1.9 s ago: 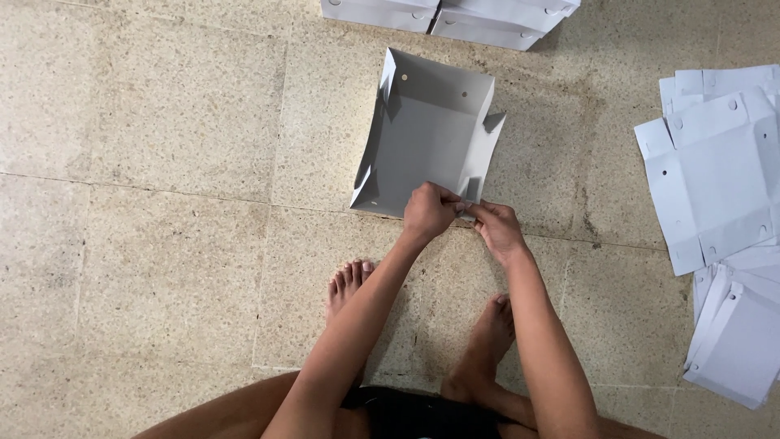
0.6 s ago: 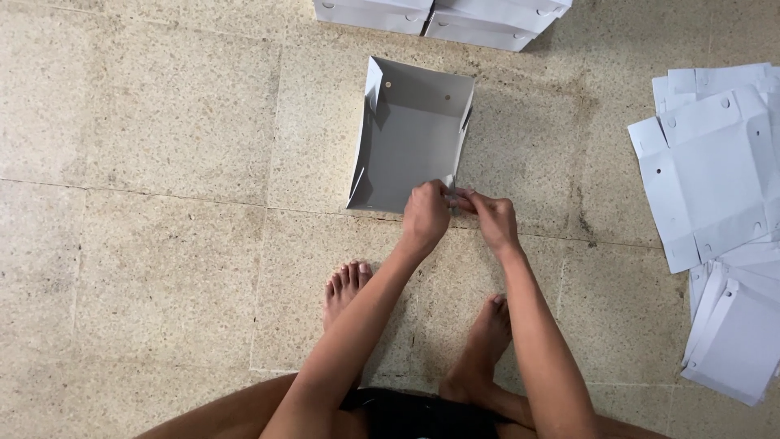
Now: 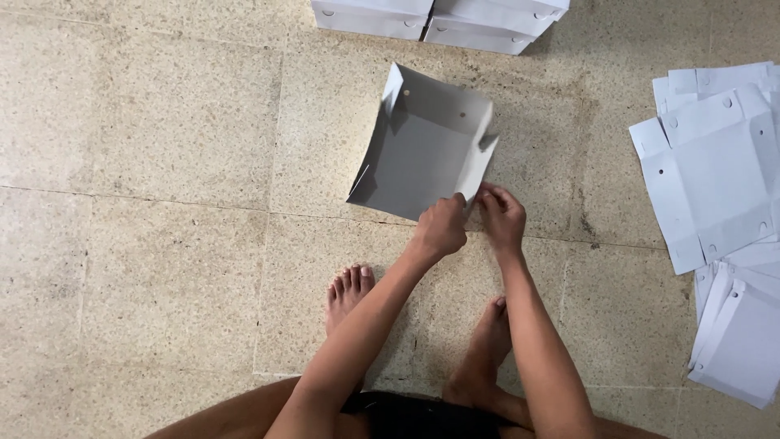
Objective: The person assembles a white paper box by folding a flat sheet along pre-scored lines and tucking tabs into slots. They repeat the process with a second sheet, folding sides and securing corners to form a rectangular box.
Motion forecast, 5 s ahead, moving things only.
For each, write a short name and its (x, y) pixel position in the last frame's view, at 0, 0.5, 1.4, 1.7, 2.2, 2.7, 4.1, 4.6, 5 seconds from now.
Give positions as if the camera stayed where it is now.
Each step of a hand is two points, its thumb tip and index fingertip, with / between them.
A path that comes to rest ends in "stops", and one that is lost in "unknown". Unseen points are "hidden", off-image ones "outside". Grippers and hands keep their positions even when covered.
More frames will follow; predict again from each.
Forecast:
open white paper box with gray interior: (423, 148) (459, 139) (460, 143) (461, 146) (462, 146) (464, 146) (451, 147) (442, 153) (483, 166)
left hand: (460, 223)/(461, 212) (425, 206)/(445, 195) (424, 191)/(411, 161) (423, 191)/(410, 161) (418, 193)/(403, 165) (419, 200)/(403, 166) (470, 200)/(470, 200) (467, 191)/(485, 176) (519, 187)/(530, 149)
right hand: (480, 196)/(479, 187) (495, 201)/(523, 173) (480, 198)/(490, 200) (482, 199)/(489, 203) (484, 205)/(498, 200) (485, 207)/(501, 201) (480, 205)/(496, 199) outside (550, 253)/(569, 245)

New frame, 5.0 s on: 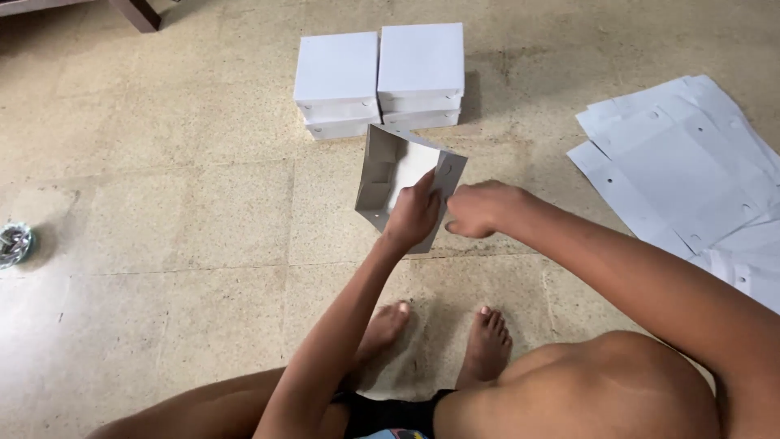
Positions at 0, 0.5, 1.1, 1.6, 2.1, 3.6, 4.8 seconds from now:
open white paper box with gray interior: (405, 185) (376, 222) (380, 228) (394, 241) (395, 250) (372, 217) (368, 220)
left hand: (433, 194)/(435, 168) (414, 227)/(418, 200) (428, 236)/(429, 211) (438, 240)/(446, 223) (438, 252)/(447, 244) (416, 220)/(425, 215) (411, 215)/(421, 213)
right hand: (451, 227)/(473, 224) (475, 290)/(498, 292) (402, 223)/(435, 210) (437, 244)/(451, 234) (453, 247)/(469, 250) (425, 217)/(425, 221) (428, 216)/(423, 226)

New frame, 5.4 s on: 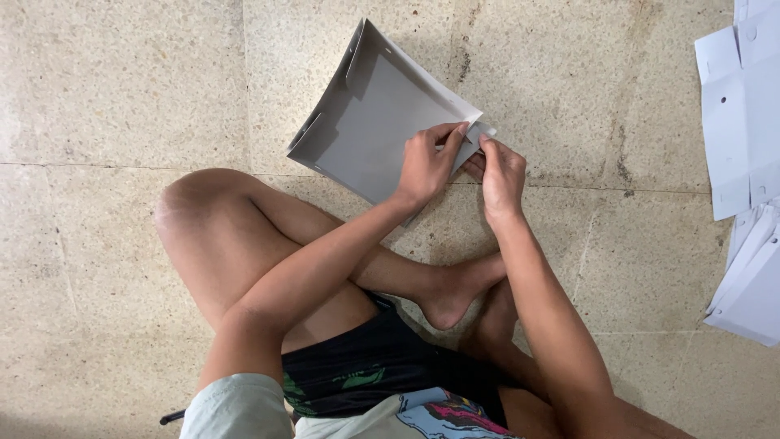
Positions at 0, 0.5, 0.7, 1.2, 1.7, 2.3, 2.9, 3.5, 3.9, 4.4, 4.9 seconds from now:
open white paper box with gray interior: (383, 121) (386, 136) (387, 134) (380, 111) (380, 108) (374, 109) (410, 121) (422, 81) (430, 94) (422, 101) (422, 106)
left hand: (463, 126)/(470, 124) (461, 136)/(467, 131) (466, 135)/(471, 129) (468, 133)/(470, 129) (463, 129)/(466, 125) (459, 126)/(451, 108) (455, 186)/(476, 173) (344, 155)/(303, 114) (355, 129)/(355, 148) (350, 150)/(350, 157) (413, 169)/(415, 130)
right hand: (481, 131)/(470, 146) (479, 133)/(474, 152) (478, 134)/(474, 153) (473, 140)/(473, 163) (475, 135)/(475, 140) (459, 162)/(465, 135) (501, 146)/(496, 137) (502, 142)/(497, 123) (468, 148)/(471, 152) (484, 151)/(489, 165) (461, 171)/(465, 172)

